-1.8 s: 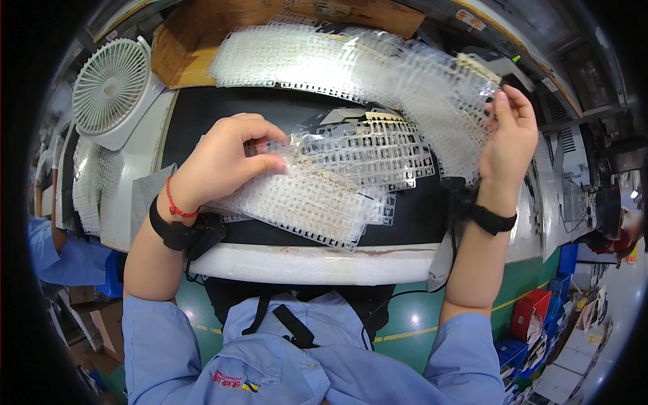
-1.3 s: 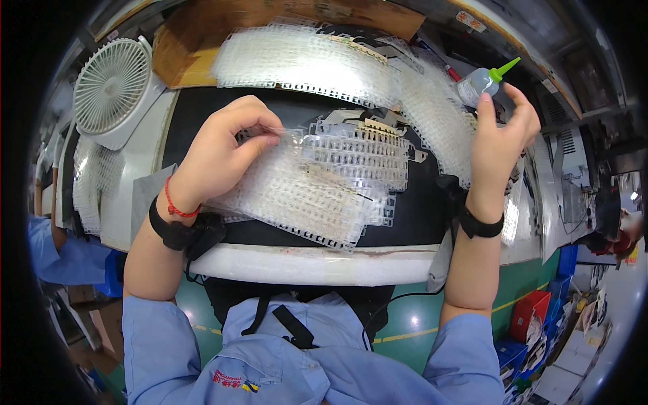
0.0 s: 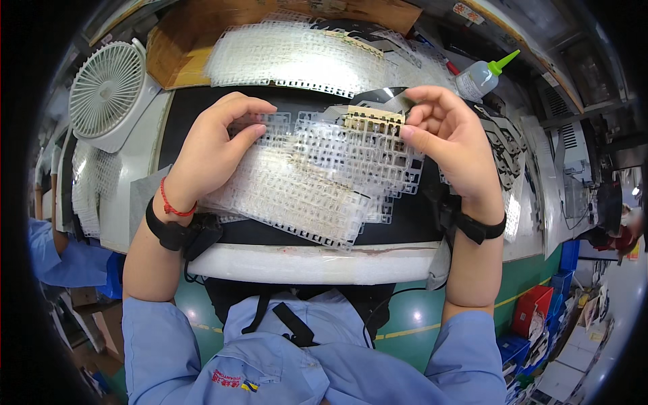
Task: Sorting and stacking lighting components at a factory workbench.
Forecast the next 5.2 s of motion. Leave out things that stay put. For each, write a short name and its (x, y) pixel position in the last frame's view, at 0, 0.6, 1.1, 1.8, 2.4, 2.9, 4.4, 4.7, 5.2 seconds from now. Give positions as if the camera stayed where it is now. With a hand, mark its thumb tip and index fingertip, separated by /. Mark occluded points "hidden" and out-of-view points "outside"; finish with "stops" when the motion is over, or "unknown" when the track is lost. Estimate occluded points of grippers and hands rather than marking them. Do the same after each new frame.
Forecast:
clear perforated sheet with dark ribbon tail: (334, 150) (438, 72) (427, 81) hidden hidden hidden hidden hidden hidden
clear perforated sheet with dark ribbon tail: hidden (326, 151) (330, 146) (336, 140) (350, 121) (434, 109) hidden hidden hidden
clear perforated sheet with dark ribbon tail: hidden hidden hidden hidden hidden (291, 188) (306, 147) (313, 129) (305, 142)
left hand: (259, 131)/(271, 113) (259, 133)/(270, 121) (258, 127)/(268, 117) (257, 125)/(265, 112) (257, 127)/(266, 101) (281, 227)/(306, 145) (274, 152)/(278, 90) (253, 116)/(254, 89) (249, 111)/(255, 88)
right hand: (407, 129)/(406, 99) (506, 98)/(513, 89) (400, 132)/(394, 117) (407, 120)/(408, 102) (443, 98)/(445, 86) (529, 100)/(530, 93) (373, 138)/(370, 137) (406, 109)/(398, 119) (397, 120)/(397, 102)

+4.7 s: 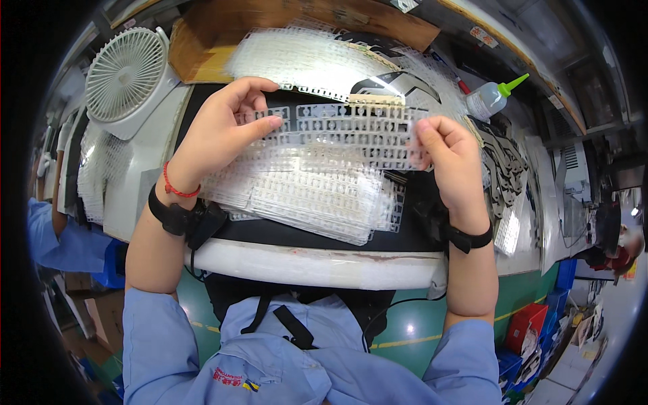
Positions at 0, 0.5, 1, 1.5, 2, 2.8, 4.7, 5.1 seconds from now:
clear perforated sheet with dark ribbon tail: (334, 137) (326, 148) (332, 99) (314, 63) (314, 63) hidden hidden hidden
clear perforated sheet with dark ribbon tail: hidden hidden (360, 163) (345, 143) (340, 108) (341, 102) (321, 68) (321, 68)
left hand: (273, 119)/(276, 92) (270, 113)/(277, 91) (261, 87)/(271, 93) (234, 65)/(243, 60) (263, 87)/(274, 97) (255, 85)/(269, 87) (258, 72)/(265, 59) (273, 75)/(287, 62)
right hand: (420, 124)/(412, 133) (410, 134)/(411, 117) (426, 118)/(428, 117) (422, 128)/(425, 107) (440, 115)/(438, 102) (446, 115)/(445, 99) unknown

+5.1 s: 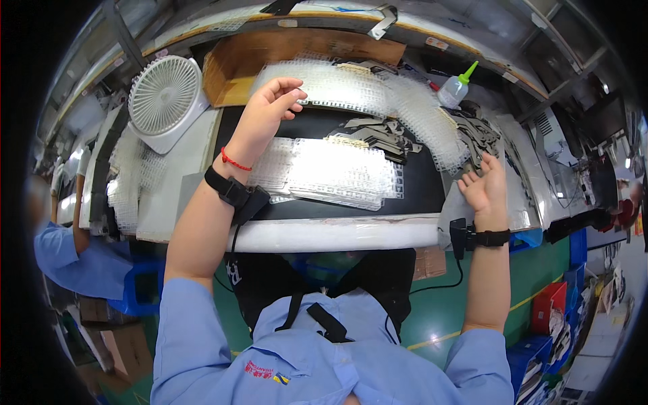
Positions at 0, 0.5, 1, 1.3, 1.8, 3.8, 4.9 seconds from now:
stack of clear perforated sheets with dark tails: (425, 116) (425, 115) (433, 121) (433, 119) (437, 119) (429, 112) (431, 82)
left hand: (296, 92)/(303, 84) (416, 137)/(405, 142) (426, 112)/(405, 119) (418, 108)/(409, 125) (435, 103)/(420, 117) (425, 102)/(423, 103) (419, 75)/(437, 76)
right hand: (483, 152)/(477, 161) (466, 138)/(453, 142) (474, 131)/(458, 136) (469, 134)/(455, 133) (471, 145)/(464, 142) (578, 371)/(601, 355) (483, 203)/(476, 198)

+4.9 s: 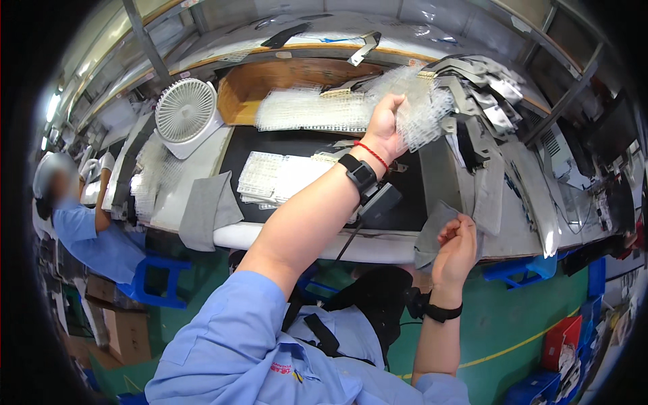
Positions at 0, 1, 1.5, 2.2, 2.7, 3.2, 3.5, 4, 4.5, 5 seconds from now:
stack of clear perforated sheets with dark tails: (413, 101) (418, 109) (425, 103) (345, 147) (291, 169) (274, 183) (280, 176) (292, 170) (294, 174) (297, 181)
clear perforated sheet with dark ribbon tail: hidden hidden hidden (357, 50) (268, 104) (239, 111) (224, 115) (265, 104) stops
left hand: (400, 96)/(419, 95) (393, 117)/(408, 118) (346, 104)/(363, 101) (266, 133)/(315, 112) (195, 178)/(248, 153) (222, 171)/(258, 147) (233, 163)/(270, 143) (226, 154)/(228, 132) (228, 148)/(235, 128) (272, 193)/(260, 123)
right hand: (467, 222)/(460, 217) (433, 131)/(451, 125) (444, 122)/(460, 113) (423, 230)/(439, 213) (367, 179)/(374, 166) (346, 236)/(351, 192) (330, 219)/(354, 189) (357, 189)/(367, 174) (338, 210)/(347, 185) (344, 204)/(354, 185)

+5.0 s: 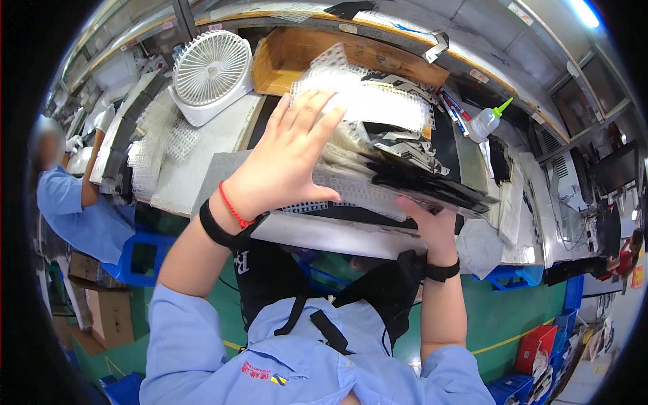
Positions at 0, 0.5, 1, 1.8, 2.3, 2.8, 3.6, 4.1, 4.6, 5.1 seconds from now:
stack of clear perforated sheets with dark tails: (359, 172) (355, 181) (360, 186) (361, 181) (357, 175) (357, 179) (368, 160) (368, 148) (366, 151) (361, 168)
clear perforated sheet with dark ribbon tail: (332, 81) (354, 66) (370, 118) (354, 148) hidden hidden hidden hidden hidden hidden
clear perforated sheet with dark ribbon tail: hidden hidden hidden hidden (362, 133) (360, 68) hidden hidden hidden hidden
left hand: (327, 181)/(335, 100) (361, 131)/(391, 106) (371, 83)/(373, 79) (362, 145)/(362, 146) (334, 134)/(335, 120) (350, 34)/(351, 25) (343, 138)/(369, 112) (359, 139)/(374, 101) (367, 153)/(378, 117) (357, 130)/(356, 125)
right hand: (400, 203)/(412, 184) (399, 201)/(406, 184) (396, 205)/(404, 187) (401, 199)/(434, 153) (401, 196)/(406, 184) (399, 201)/(418, 169) (413, 171)/(414, 169) (408, 158)/(418, 143) (399, 171)/(420, 148) (396, 184)/(413, 164)

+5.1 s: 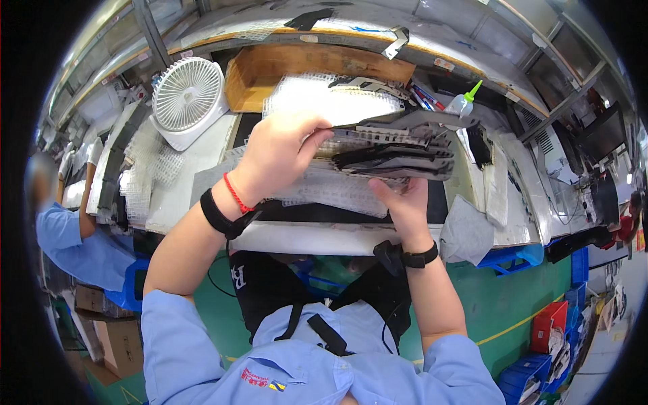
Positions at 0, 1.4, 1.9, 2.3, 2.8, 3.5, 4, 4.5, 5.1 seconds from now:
stack of clear perforated sheets with dark tails: (334, 172) (336, 174) (328, 174) (327, 177) (331, 170) (334, 169) (331, 164) (330, 160) (331, 151)
clear perforated sheet with dark ribbon tail: (339, 139) (349, 150) (277, 58) (313, 143) hidden hidden hidden hidden hidden
left hand: (323, 136)/(321, 132) (339, 159)/(339, 151) (247, 34)/(252, 35) (326, 124)/(320, 118) (290, 175)/(298, 141) (266, 142)/(263, 140) (252, 128)/(260, 125) (257, 129)/(265, 128) (267, 130)/(277, 127)
right hand: (370, 182)/(384, 161) (372, 183)/(388, 159) (376, 182)/(388, 162) (376, 183)/(385, 167) (379, 174)/(391, 159) (367, 184)/(374, 169) (370, 174)/(384, 154) (363, 179)/(373, 160) (359, 172)/(381, 149)

